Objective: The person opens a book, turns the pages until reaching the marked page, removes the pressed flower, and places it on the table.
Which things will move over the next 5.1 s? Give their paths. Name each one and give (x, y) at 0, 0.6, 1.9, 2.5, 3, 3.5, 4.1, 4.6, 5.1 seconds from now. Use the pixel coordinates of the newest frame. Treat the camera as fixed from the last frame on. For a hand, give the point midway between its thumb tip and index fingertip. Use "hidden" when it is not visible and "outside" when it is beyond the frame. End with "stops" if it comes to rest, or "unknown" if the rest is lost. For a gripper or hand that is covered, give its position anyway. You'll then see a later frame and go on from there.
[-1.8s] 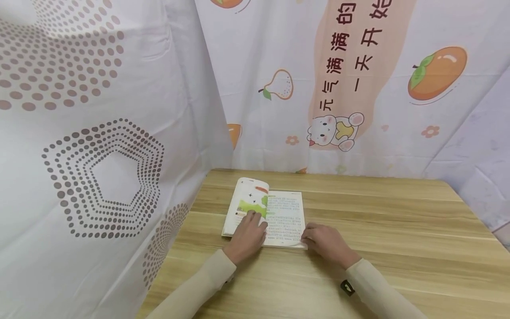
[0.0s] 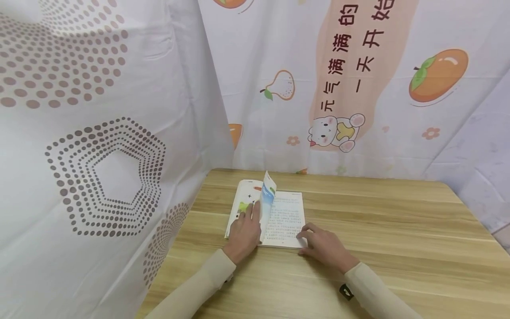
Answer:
left hand: (255, 215) (260, 212) (269, 243) (268, 236) (259, 221) (250, 222) (251, 211) (258, 228) (271, 245)
right hand: (298, 249) (298, 247) (306, 245) (300, 234) (298, 243) (297, 247) (297, 246) (297, 246) (302, 243)

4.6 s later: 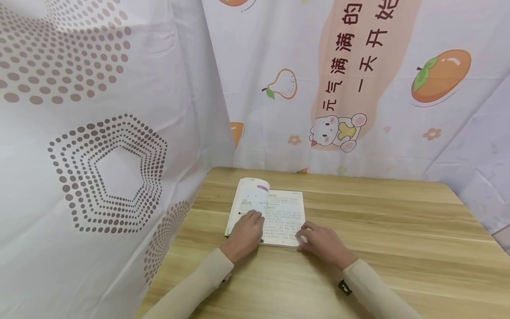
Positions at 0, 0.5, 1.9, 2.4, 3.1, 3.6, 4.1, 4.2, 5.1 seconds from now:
left hand: (259, 227) (272, 244) (259, 209) (251, 219) (260, 224) (264, 231) (273, 242) (273, 240) (262, 224)

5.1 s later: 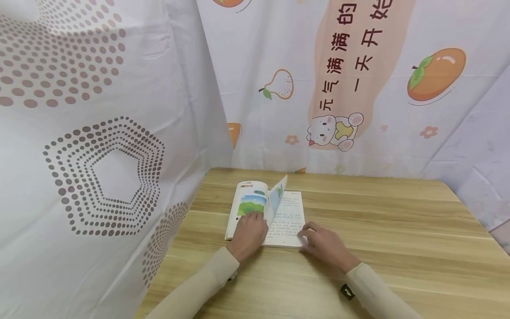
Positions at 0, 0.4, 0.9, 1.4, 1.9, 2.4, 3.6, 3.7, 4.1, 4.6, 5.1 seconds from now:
left hand: (260, 224) (255, 211) (260, 223) (263, 225) (262, 231) (272, 241) (261, 214) (261, 213) (261, 215) (263, 231) (266, 236)

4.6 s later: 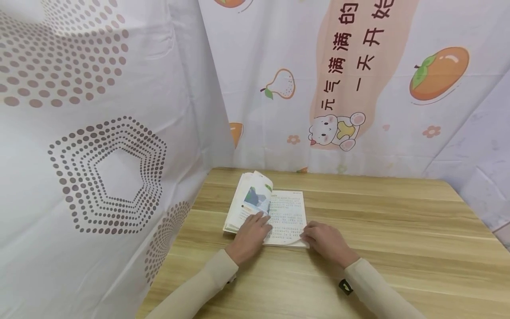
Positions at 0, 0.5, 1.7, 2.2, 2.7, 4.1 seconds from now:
left hand: (264, 230) (267, 236) (263, 217) (258, 223) (261, 227) (269, 234)
right hand: (303, 241) (304, 241) (303, 228) (297, 245) (299, 246) (301, 227)

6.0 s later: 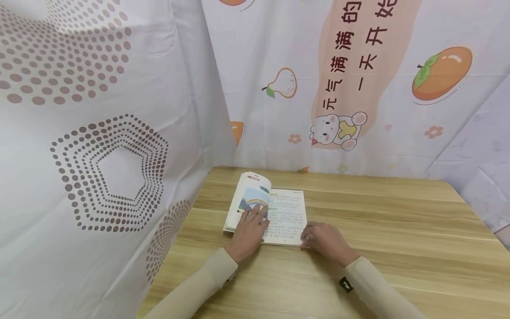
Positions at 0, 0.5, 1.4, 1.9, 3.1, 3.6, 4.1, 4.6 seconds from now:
left hand: (262, 226) (269, 233) (271, 236) (266, 224) (263, 224) (261, 221) stops
right hand: (302, 245) (304, 243) (303, 235) (303, 235) (298, 239) (290, 229) (286, 225) (286, 224)

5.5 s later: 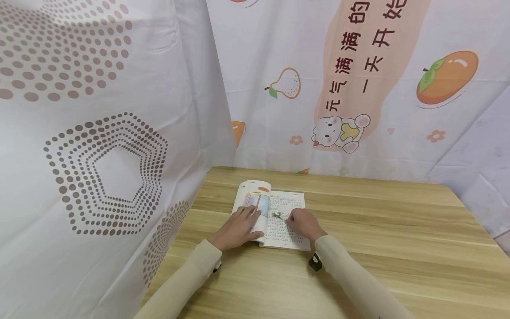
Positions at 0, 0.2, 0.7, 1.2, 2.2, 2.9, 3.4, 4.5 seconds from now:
small pressed flower: (277, 215) (278, 214) (280, 213) (282, 214) (291, 211) (303, 211) (315, 211) (334, 214)
right hand: (287, 226) (288, 225) (290, 224) (294, 224) (301, 221) (315, 221) (324, 221) (345, 225)

